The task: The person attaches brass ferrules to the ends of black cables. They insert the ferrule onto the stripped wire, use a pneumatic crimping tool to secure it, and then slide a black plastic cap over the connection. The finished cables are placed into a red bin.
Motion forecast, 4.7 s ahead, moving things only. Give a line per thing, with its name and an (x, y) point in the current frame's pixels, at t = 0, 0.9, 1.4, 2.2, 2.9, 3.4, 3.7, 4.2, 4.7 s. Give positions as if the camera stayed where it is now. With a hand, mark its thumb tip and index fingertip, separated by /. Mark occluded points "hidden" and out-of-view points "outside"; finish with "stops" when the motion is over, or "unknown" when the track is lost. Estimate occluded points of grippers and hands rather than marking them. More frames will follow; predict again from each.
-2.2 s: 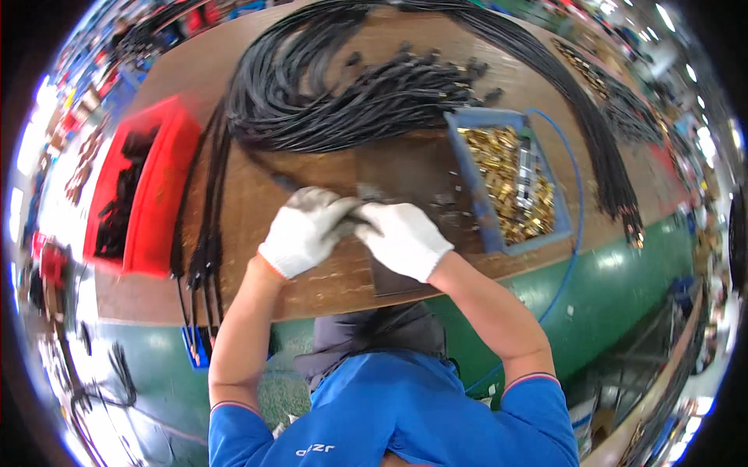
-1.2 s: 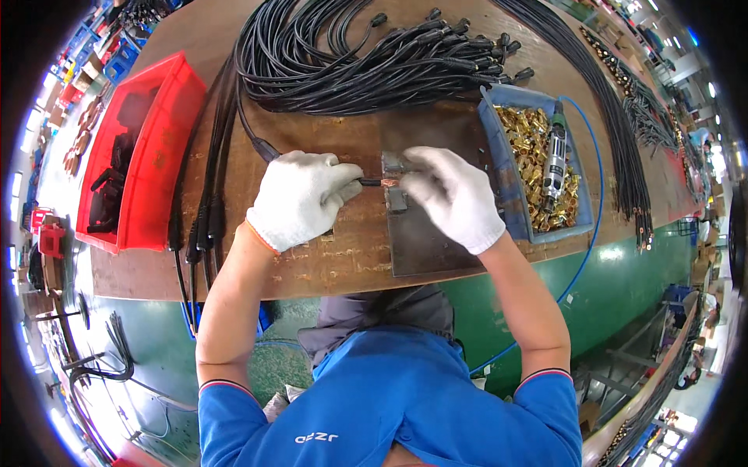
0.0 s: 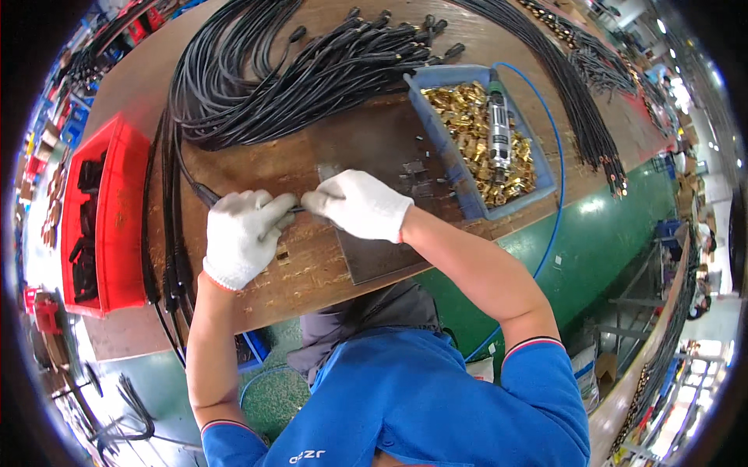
brass ferrule: hidden hidden hidden hidden (360, 167) (348, 175) (346, 175) (346, 181) (334, 188)
black plastic cap: (207, 195) (214, 199) (214, 198) (215, 204) (223, 204) (229, 201) stops
left hand: (283, 220)/(289, 202) (291, 203)/(293, 191) (297, 204)/(304, 185) (287, 208)/(313, 176) (294, 208)/(314, 178) (296, 205)/(321, 172) (299, 204)/(322, 172) (304, 209)/(327, 177) (317, 203)/(318, 190)
right hand: (303, 200)/(331, 218) (473, 131)/(459, 117) (471, 150)/(461, 134) (470, 152)/(466, 136) (374, 166)/(362, 154) (362, 167)/(348, 163) (360, 168)/(346, 164) (357, 173)/(348, 169) (348, 187)/(344, 176)

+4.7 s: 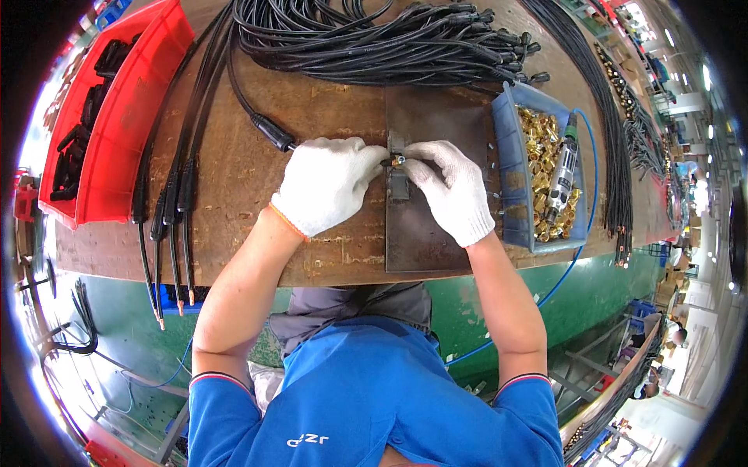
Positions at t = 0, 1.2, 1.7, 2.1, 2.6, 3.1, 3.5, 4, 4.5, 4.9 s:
black cable: (240, 96) (244, 96) (242, 96) (244, 93) (245, 91) (246, 93) (246, 92) (241, 97) (239, 85) (246, 81)
brass ferrule: (396, 161) (406, 164) (401, 162) (401, 164) (399, 164) (398, 165) (398, 161) (398, 161) (412, 146) (406, 154)
pneumatic tool with blue hose: (565, 170) (570, 161) (602, 174) (522, 114) (485, 110) (469, 115) (466, 111) (599, 136) (578, 149) (574, 172)
black plastic cap: (273, 132) (280, 130) (275, 132) (276, 133) (276, 132) (277, 134) (277, 131) (265, 126) (264, 117) (270, 116)
left hand: (374, 169)/(380, 157) (377, 166)/(381, 157) (375, 166)/(380, 154) (371, 168)/(379, 156) (370, 168)/(377, 156) (367, 168)/(377, 157) (369, 163)/(376, 152) (363, 161)/(370, 147) (376, 149)/(375, 140) (382, 166)/(384, 149)
right hand: (412, 165)/(410, 152) (560, 170)/(585, 156) (626, 158)/(608, 130) (482, 101)/(488, 77) (417, 141)/(418, 108) (400, 117)/(410, 101) (398, 109)/(401, 92) (603, 103)/(601, 114) (564, 128)/(576, 124) (417, 151)/(406, 144)

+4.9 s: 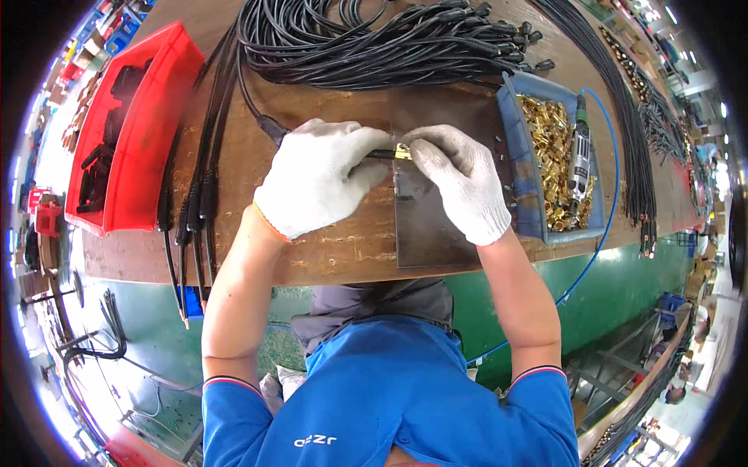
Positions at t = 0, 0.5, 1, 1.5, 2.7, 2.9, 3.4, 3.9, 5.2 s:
black cable: (248, 99) (253, 105) (244, 85) (259, 103) (260, 100) (262, 87) (261, 55) (349, 29) (254, 119)
brass ferrule: (404, 152) (401, 173) (410, 154) (382, 169) (403, 143) (406, 140) (401, 108) hidden (319, 204)
black plastic cap: (272, 128) (280, 129) (287, 130) (329, 158) (374, 150) (366, 138) (381, 95) (398, 67) (327, 200)
left hand: (382, 165)/(382, 149) (338, 118)/(342, 103) (275, 140)/(290, 110) (332, 179)/(333, 139) (351, 169)/(380, 104) (360, 144)/(377, 86) (329, 11)/(389, 32) (418, 78)/(422, 88) (281, 142)/(339, 139)
right hand: (414, 148)/(405, 143) (410, 182)/(405, 171) (424, 154)/(411, 145) (393, 184)/(388, 162) (390, 152)/(388, 133) (384, 135)/(383, 128) (423, 82)/(407, 81) (426, 54)/(396, 64) (305, 220)/(307, 182)

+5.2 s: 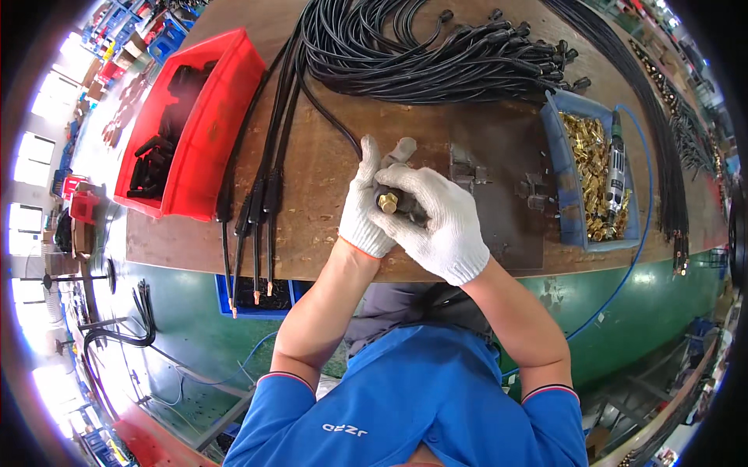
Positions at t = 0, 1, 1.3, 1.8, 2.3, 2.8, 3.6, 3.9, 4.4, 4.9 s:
black cable: (284, 134) (288, 129) (318, 121) (326, 111) (307, 114) (311, 115) (307, 120) (307, 119) (315, 121) (314, 121)
brass ferrule: hidden hidden hidden hidden hidden hidden hidden (587, 144) (482, 159) (474, 159)
black plastic cap: (272, 191) (274, 195) (338, 173) (372, 152) (335, 150) (343, 154) (338, 155) (340, 153) (350, 152) (349, 151)
left hand: (353, 143)/(405, 146) (280, 248)/(266, 235) (368, 221)/(368, 209) (432, 204)/(444, 187) (414, 187)/(428, 170) (426, 183)/(439, 166) (422, 178)/(443, 157) (423, 174)/(443, 156) (427, 171)/(453, 148) (426, 170)/(452, 147)
right hand: (375, 214)/(381, 179) (436, 219)/(432, 203) (411, 240)/(412, 217) (444, 206)/(453, 206) (570, 165)/(567, 161) (582, 178)/(579, 157) (577, 168)/(575, 159) (596, 142)/(582, 135) (499, 164)/(485, 149) (488, 165)/(476, 148)

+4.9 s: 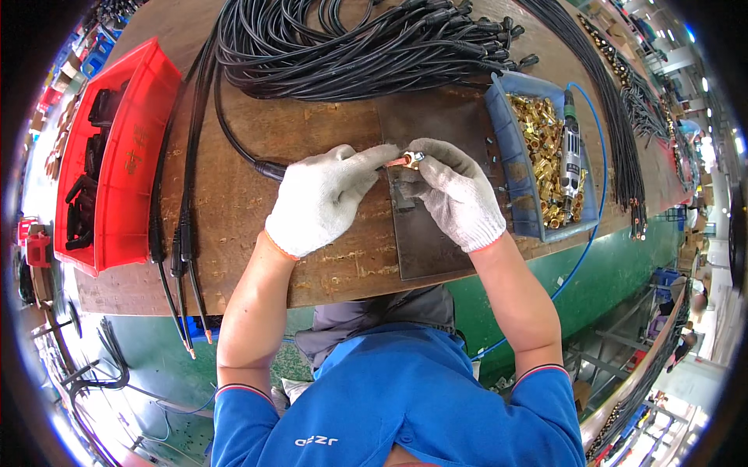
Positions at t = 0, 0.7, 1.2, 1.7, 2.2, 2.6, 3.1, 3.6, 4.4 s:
brass ferrule: (413, 160) (398, 172) (394, 172) (397, 171) (408, 172) stops
pneumatic tool with blue hose: (570, 154) (570, 154) (570, 154) (570, 154) (573, 143) (579, 141) (526, 125) (481, 110) (452, 122)
left hand: (359, 178)/(386, 149) (372, 185)/(382, 167) (377, 183)/(378, 172) (378, 182)/(380, 172) (382, 179)/(383, 171) (382, 175)/(383, 167) (374, 179)/(381, 167) stops
right hand: (429, 165)/(414, 147) (410, 178)/(403, 167) (407, 174)/(404, 162) (406, 167)/(406, 156) (562, 141)/(585, 124) (575, 142)/(581, 128) (559, 86)/(533, 65) (449, 99)/(456, 77) (398, 132)/(410, 108)

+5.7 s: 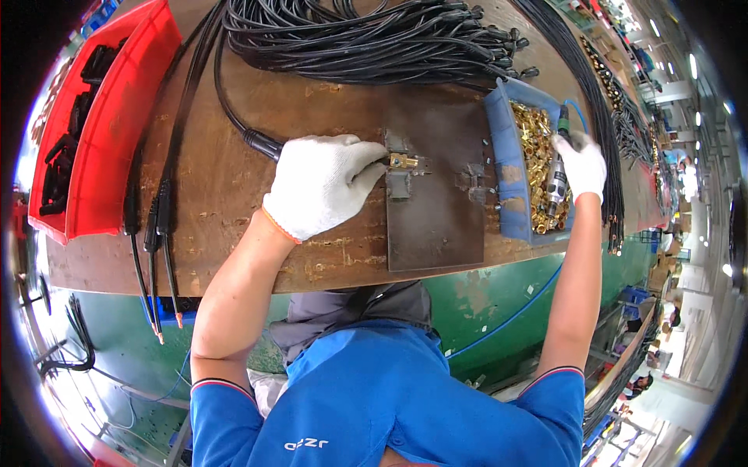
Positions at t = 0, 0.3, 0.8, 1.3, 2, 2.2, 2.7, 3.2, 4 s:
black cable: (228, 111) (226, 109) (229, 110) (223, 78) (253, 81) (252, 86) (244, 96) (250, 101) (307, 48)
brass ferrule: (403, 161) (403, 155) (404, 162) (425, 133) (399, 159) (392, 168) (378, 168) (392, 166) hidden
black plastic cap: (264, 145) (259, 142) (266, 141) (286, 130) (333, 151) (328, 159) (340, 164) (366, 162) (398, 73)
left hand: (376, 167)/(380, 155) (373, 162)/(376, 148) (378, 175)/(382, 157) (278, 148)/(286, 100) (328, 171)/(342, 128) (326, 173)/(328, 137) (329, 171)/(352, 143) (341, 170)/(375, 147) (370, 75)/(361, 75)
right hand: (558, 139)/(573, 136) (426, 153)/(424, 130) (418, 153)/(404, 153) (440, 124)/(422, 121) (403, 173)/(408, 149) (397, 188)/(403, 163) (393, 182)/(392, 168) (401, 177)/(404, 165) (427, 69)/(409, 76)

